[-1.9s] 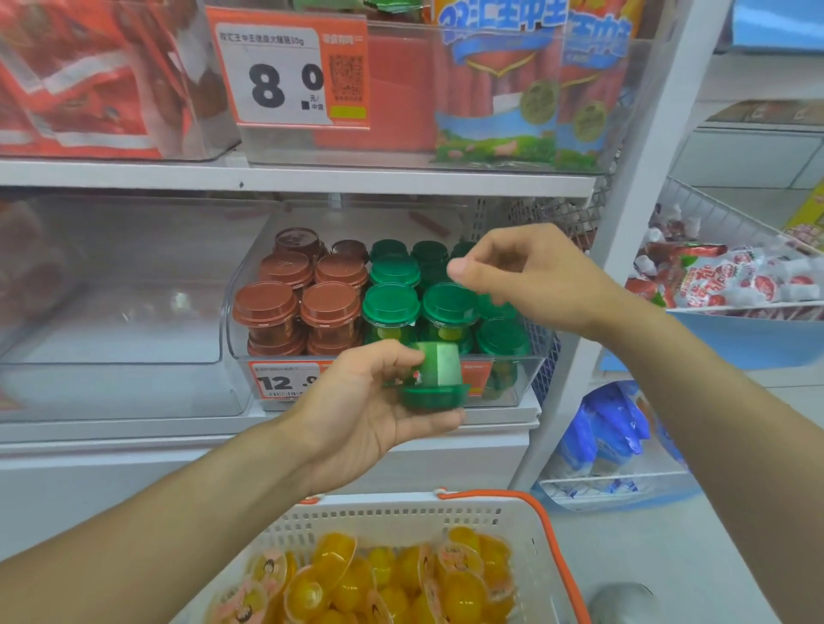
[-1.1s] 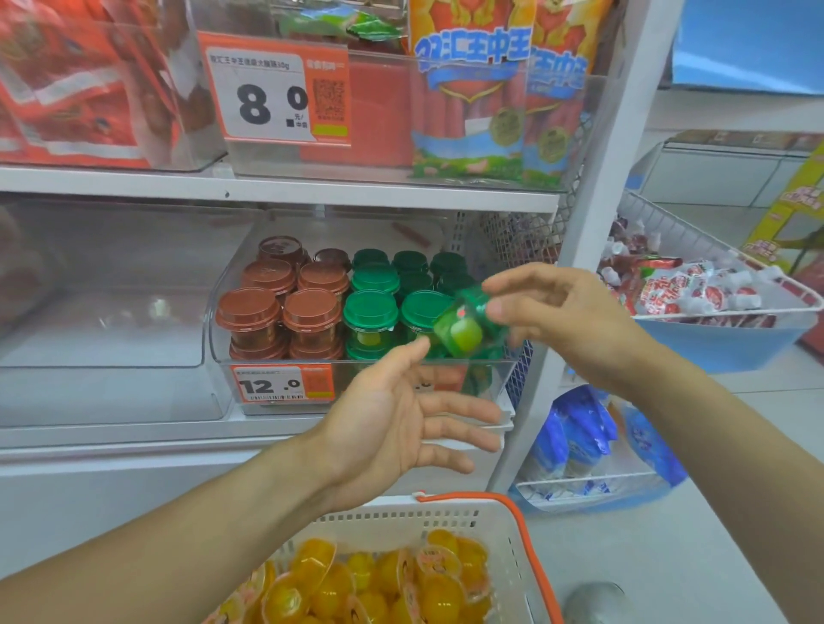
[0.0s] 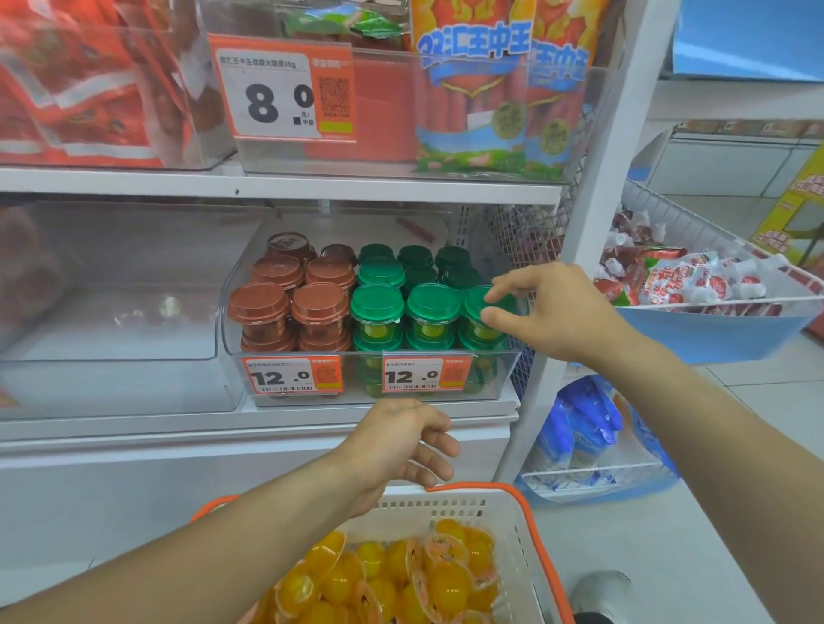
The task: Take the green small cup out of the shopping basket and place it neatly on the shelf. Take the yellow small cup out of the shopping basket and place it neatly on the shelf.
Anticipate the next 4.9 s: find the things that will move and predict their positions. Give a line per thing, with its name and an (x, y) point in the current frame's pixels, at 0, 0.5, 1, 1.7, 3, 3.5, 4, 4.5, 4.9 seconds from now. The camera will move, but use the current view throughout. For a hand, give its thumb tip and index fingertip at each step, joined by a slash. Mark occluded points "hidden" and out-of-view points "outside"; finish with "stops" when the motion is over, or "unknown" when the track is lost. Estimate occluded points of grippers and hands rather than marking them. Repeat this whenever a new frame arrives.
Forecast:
white shopping basket with orange handles: (382, 564) (382, 564) (382, 564) outside outside outside stops
yellow jelly cup: hidden hidden hidden hidden hidden hidden hidden (24, 564) outside
left hand: (441, 419)/(448, 426) (433, 428)/(438, 436) (254, 549)/(239, 559) (106, 622)/(101, 623) outside (23, 620)/(31, 582) outside outside outside
right hand: (480, 309)/(485, 300) (494, 313)/(484, 298) (430, 541)/(422, 517) (496, 527)/(494, 506) (210, 557)/(239, 508) (83, 597)/(88, 571) (27, 577)/(58, 535) (31, 572)/(73, 539) (2, 503)/outside

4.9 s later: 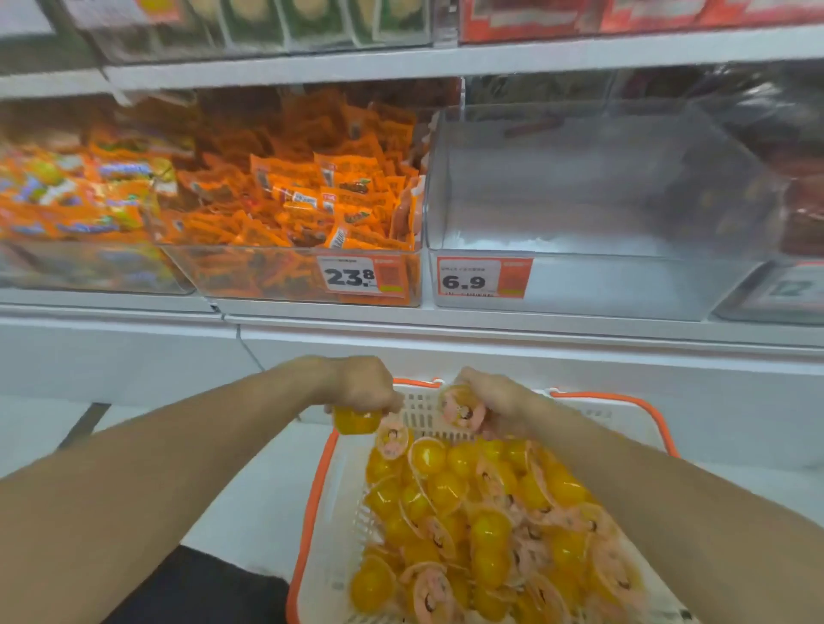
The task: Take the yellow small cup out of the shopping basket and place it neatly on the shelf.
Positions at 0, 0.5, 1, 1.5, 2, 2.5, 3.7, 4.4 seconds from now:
yellow jelly cup: (461, 408) (537, 335) (514, 267) (484, 196) (463, 198) (463, 193) (468, 188) (468, 188)
yellow jelly cup: (357, 417) (481, 373) (494, 342) (462, 323) (466, 331) (466, 330) (502, 279) (468, 221)
left hand: (398, 405)/(377, 414) (541, 329)/(531, 324) (526, 283)/(508, 273) (490, 276)/(487, 294) (480, 283)/(482, 291) (481, 284)/(483, 293) (505, 263)/(479, 281) (461, 278)/(470, 287)
right hand: (457, 379)/(456, 409) (520, 269)/(503, 344) (531, 274)/(527, 269) (496, 201)/(507, 206) (482, 199)/(490, 198) (471, 177)/(486, 197) (522, 284)/(539, 279) (481, 224)/(479, 235)

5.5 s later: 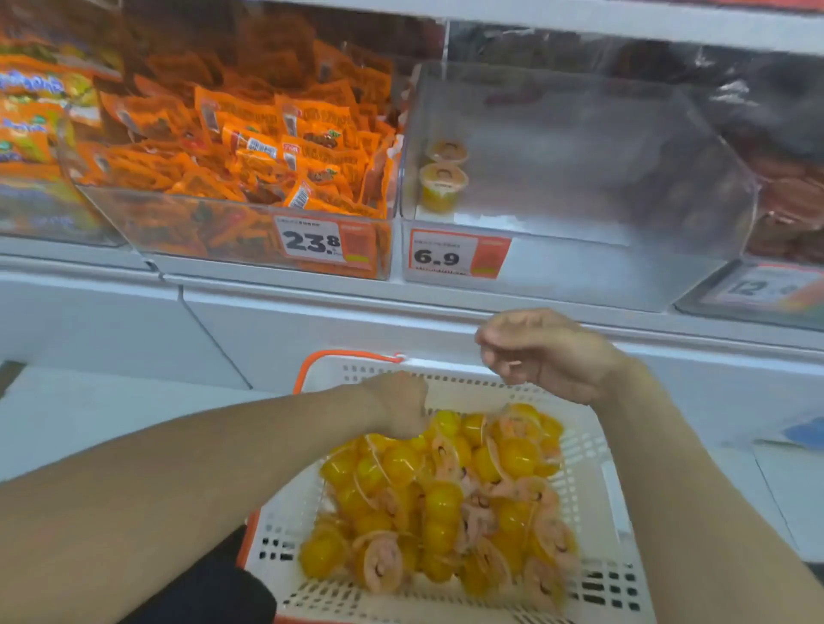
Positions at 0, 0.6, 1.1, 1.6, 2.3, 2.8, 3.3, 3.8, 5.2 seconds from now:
yellow jelly cup: hidden hidden (444, 435) (466, 315) (463, 205) (438, 213) stops
yellow jelly cup: hidden hidden (405, 411) (366, 371) (417, 299) (437, 287) (428, 260) (488, 214) (490, 167)
left hand: (425, 410)/(414, 409) (416, 462)/(406, 437) (416, 380)/(439, 401) (461, 345)/(442, 371) (438, 230)/(436, 260) (429, 278)/(432, 263) (434, 234)/(442, 248) (440, 213)/(435, 210) (432, 262)/(429, 205)
right hand: (474, 348)/(478, 348) (450, 451)/(465, 445) (453, 432)/(454, 434) (493, 329)/(474, 325) (480, 203)/(481, 214) (453, 208)/(459, 225) (457, 162)/(468, 188) (516, 204)/(505, 201) (477, 154)/(501, 173)

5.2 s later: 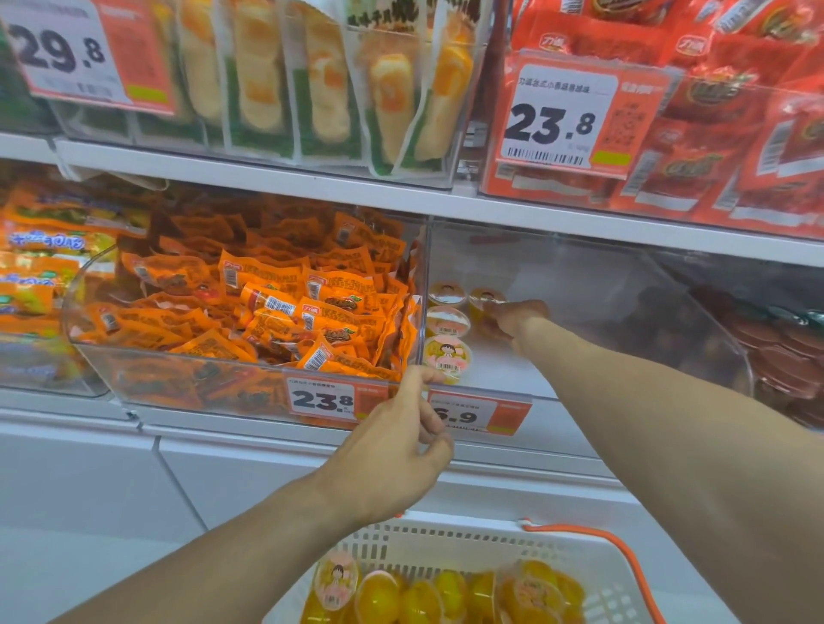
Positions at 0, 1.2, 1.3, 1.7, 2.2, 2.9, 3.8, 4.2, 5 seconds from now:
yellow jelly cup: hidden hidden hidden outside (509, 591) (560, 506) (572, 349) (510, 352) (493, 334)
yellow jelly cup: hidden hidden hidden outside (409, 596) (523, 613) (520, 469) (459, 457) (439, 429)

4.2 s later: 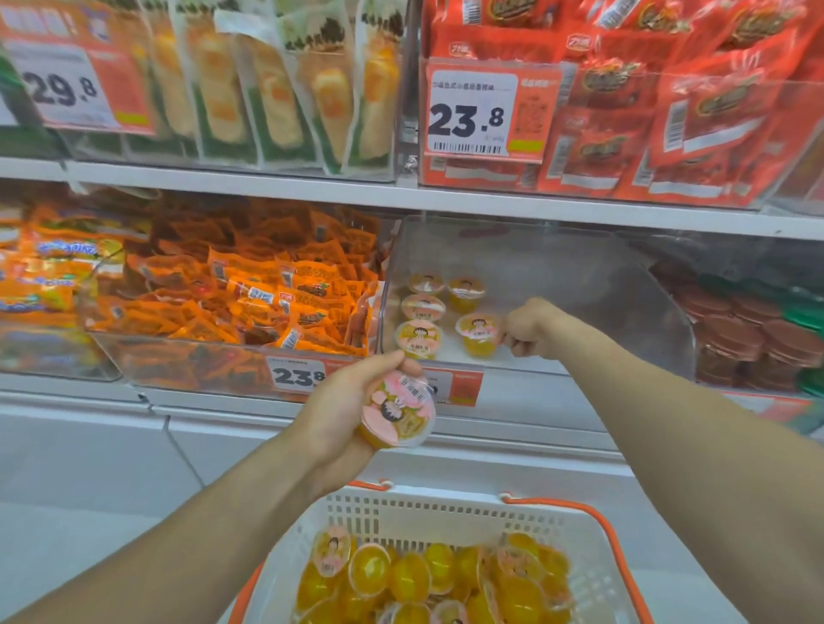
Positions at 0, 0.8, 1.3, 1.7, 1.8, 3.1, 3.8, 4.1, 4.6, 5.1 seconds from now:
yellow jelly cup: (479, 332) (464, 317) stops
yellow jelly cup: (397, 410) (385, 390) (389, 395) (396, 407) (398, 416) (466, 343) stops
left hand: (404, 358)/(420, 380) (396, 342)/(411, 357) (399, 348)/(415, 362) (395, 344)/(424, 374) (401, 343)/(443, 384) (415, 384)/(418, 341) (414, 382)/(418, 357) (445, 450)/(441, 447) (398, 593)/(367, 538) (476, 545)/(485, 555)
right hand: (508, 339)/(504, 339) (476, 318)/(475, 325) (483, 319)/(480, 330) (415, 348)/(414, 342) (403, 412)/(401, 392) (481, 349)/(482, 353) (480, 348)/(493, 362) (511, 270)/(511, 296) (495, 527)/(501, 543) (535, 563)/(536, 548)

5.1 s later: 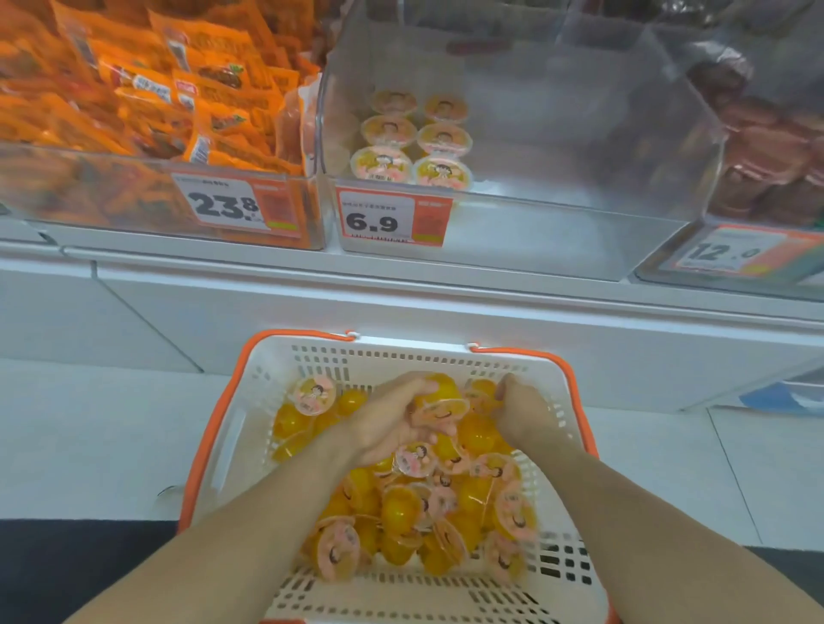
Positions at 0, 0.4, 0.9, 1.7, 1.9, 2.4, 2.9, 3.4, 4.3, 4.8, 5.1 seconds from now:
yellow jelly cup: (484, 396) (465, 388) (467, 378) (532, 138) (525, 117) (489, 135) (492, 134) (493, 124) (501, 104) stops
yellow jelly cup: (438, 401) (401, 423) (422, 412) (492, 277) (476, 258) (472, 226) (475, 241) (480, 248) (502, 167) (514, 90) (499, 140)
left hand: (438, 387)/(447, 396) (432, 395)/(427, 424) (479, 386)/(457, 376) (497, 185)/(507, 230) (460, 153)/(514, 219) (495, 200)/(525, 229) (496, 217)/(523, 250) (497, 227)/(522, 260) (500, 136)/(508, 179) (551, 73)/(508, 141) (485, 132)/(452, 130)
right hand: (496, 404)/(499, 392) (496, 375)/(481, 367) (466, 338)/(448, 342) (555, 149)/(559, 129) (545, 117)/(542, 114) (490, 134)/(492, 143) (489, 131)/(500, 138) (497, 122)/(502, 132) (538, 181)/(538, 162) (523, 114)/(515, 110) (517, 148)/(516, 142)

